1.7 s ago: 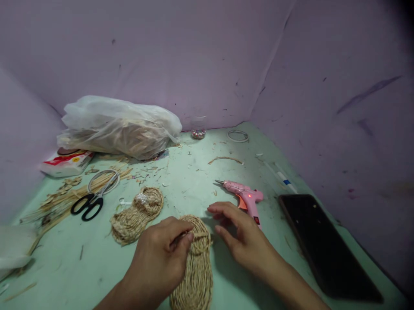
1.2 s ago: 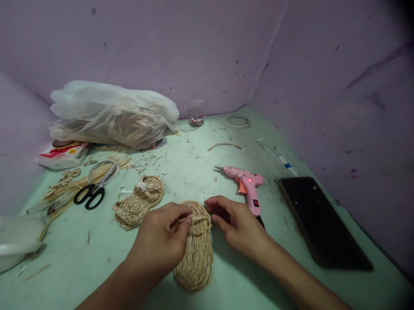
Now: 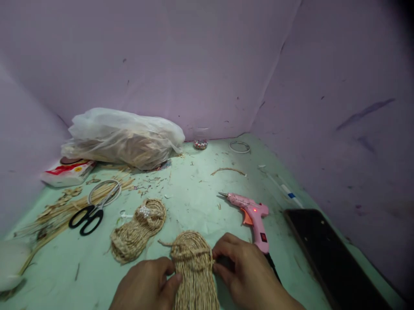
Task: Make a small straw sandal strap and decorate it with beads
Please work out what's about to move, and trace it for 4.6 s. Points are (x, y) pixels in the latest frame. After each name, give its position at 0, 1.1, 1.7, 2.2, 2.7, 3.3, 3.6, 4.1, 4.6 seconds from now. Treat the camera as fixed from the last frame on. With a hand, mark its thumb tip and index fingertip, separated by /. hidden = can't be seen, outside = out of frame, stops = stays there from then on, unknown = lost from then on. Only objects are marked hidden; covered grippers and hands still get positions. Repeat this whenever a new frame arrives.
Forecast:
woven straw sandal with plain twine straps: (195, 278) (189, 269) (196, 272) (206, 285) (206, 285) (203, 286) (203, 285) (200, 289) (200, 290)
right hand: (220, 264)/(211, 264) (213, 259)/(202, 259) (216, 248)/(212, 245) (204, 249)/(203, 249) (204, 254)/(203, 261) (203, 249)/(201, 249) (204, 252)/(202, 254) (202, 251)/(199, 247) (201, 243)/(201, 252)

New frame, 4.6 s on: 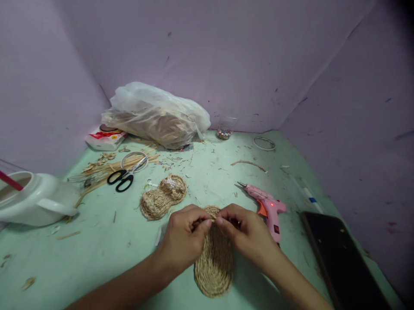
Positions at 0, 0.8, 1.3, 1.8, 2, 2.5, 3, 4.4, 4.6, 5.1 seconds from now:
woven straw sandal with plain twine straps: (213, 253) (215, 253) (215, 255) (212, 251) (212, 251) (214, 250) (214, 249) (211, 243) (209, 241) (210, 247)
left hand: (206, 218)/(211, 224) (208, 218)/(206, 232) (209, 219)/(203, 234) (203, 210)/(202, 218) (209, 223)/(208, 224) (209, 220)/(207, 222) (192, 206)/(191, 215) (196, 216)/(197, 214) (194, 213)/(193, 211) (198, 218)/(196, 212)
right hand: (219, 219)/(217, 225) (222, 218)/(223, 228) (221, 218)/(224, 228) (221, 219)/(222, 229) (222, 219)/(219, 226) (232, 215)/(223, 213) (241, 221)/(234, 220) unknown

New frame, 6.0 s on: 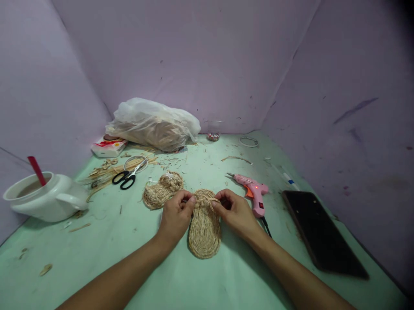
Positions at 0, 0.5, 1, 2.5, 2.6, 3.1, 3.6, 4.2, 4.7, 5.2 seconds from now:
woven straw sandal with plain twine straps: (204, 224) (205, 224) (204, 221) (205, 224) (205, 224) (206, 223) (206, 223) (206, 223) (204, 212) (206, 219)
left hand: (195, 198)/(194, 201) (196, 198)/(195, 202) (188, 196)/(187, 198) (189, 198)/(191, 197) (189, 198)/(190, 196) (190, 197)/(191, 197) (190, 198)/(191, 197) (187, 197)/(189, 192) (197, 218)/(204, 222) (212, 237)/(202, 247)
right hand: (213, 204)/(214, 203) (213, 204)/(214, 203) (215, 203)/(215, 199) (217, 212)/(214, 201) (217, 214)/(214, 200) (218, 214)/(213, 197) (216, 213)/(213, 196) (215, 213)/(213, 198) (221, 198)/(219, 197) (222, 199)/(219, 195)

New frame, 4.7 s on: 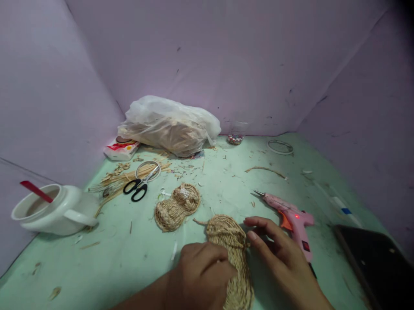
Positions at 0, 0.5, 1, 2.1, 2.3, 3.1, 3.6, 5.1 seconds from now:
woven straw sandal with plain twine straps: (232, 257) (231, 257) (232, 256) (236, 264) (233, 259) (235, 262) (233, 260) (233, 265)
left hand: (225, 274)/(233, 276) (244, 296)/(227, 303) (243, 300)/(232, 303) (213, 235)/(206, 224) (213, 236)/(209, 227) (218, 239)/(231, 241) (231, 246)/(231, 239) (233, 246)/(225, 249)
right hand: (252, 232)/(246, 225) (253, 232)/(247, 224) (254, 233)/(247, 223) (249, 245)/(245, 225) (245, 246)/(242, 224) (244, 238)/(244, 227) (247, 244)/(246, 227) (252, 254)/(249, 234)

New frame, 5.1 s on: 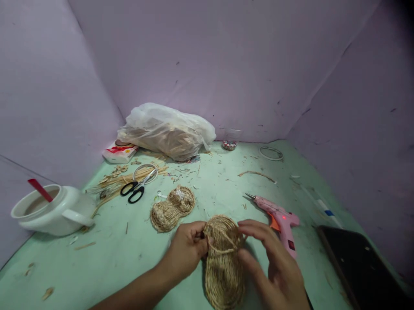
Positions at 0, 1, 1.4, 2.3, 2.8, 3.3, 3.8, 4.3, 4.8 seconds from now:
woven straw sandal with plain twine straps: (223, 261) (225, 260) (227, 266) (219, 284) (220, 285) (222, 288) stops
left hand: (223, 243)/(216, 246) (224, 246)/(220, 242) (225, 250)/(219, 247) (215, 234)/(206, 242) (214, 234)/(208, 240) (214, 237)/(212, 243) (214, 244)/(209, 247) (215, 256)/(208, 249) (211, 253)/(208, 251)
right hand: (240, 250)/(238, 232) (240, 232)/(236, 225) (241, 236)/(236, 227) (222, 250)/(217, 255) (217, 249)/(216, 255) (221, 244)/(220, 253) (220, 249)/(220, 259) (221, 253)/(221, 263) (219, 253)/(220, 264)

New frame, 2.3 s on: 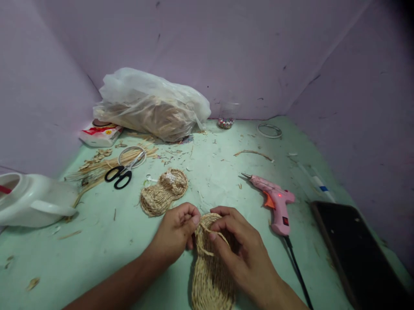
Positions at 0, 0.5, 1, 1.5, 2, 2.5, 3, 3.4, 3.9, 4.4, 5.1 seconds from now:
woven straw sandal with plain twine straps: (212, 266) (212, 267) (215, 269) (215, 269) (217, 268) (217, 270) (219, 270) (223, 279) (221, 273) (223, 266) (220, 250)
left hand: (207, 217)/(199, 224) (207, 217)/(201, 223) (207, 221)/(205, 225) (207, 227)/(202, 230) (208, 238)/(201, 231) (204, 236)/(200, 233) (207, 229)/(204, 226) (213, 232)/(209, 237) (215, 224)/(210, 222) (211, 217)/(205, 218) (216, 206)/(214, 217)
right hand: (215, 233)/(210, 238) (210, 232)/(209, 238) (214, 227)/(213, 236) (213, 231)/(213, 241) (214, 235)/(215, 244) (213, 235)/(213, 245) (213, 231)/(213, 237) (220, 220)/(226, 219) (233, 216)/(235, 213) (238, 214)/(238, 214) (238, 210)/(244, 216)

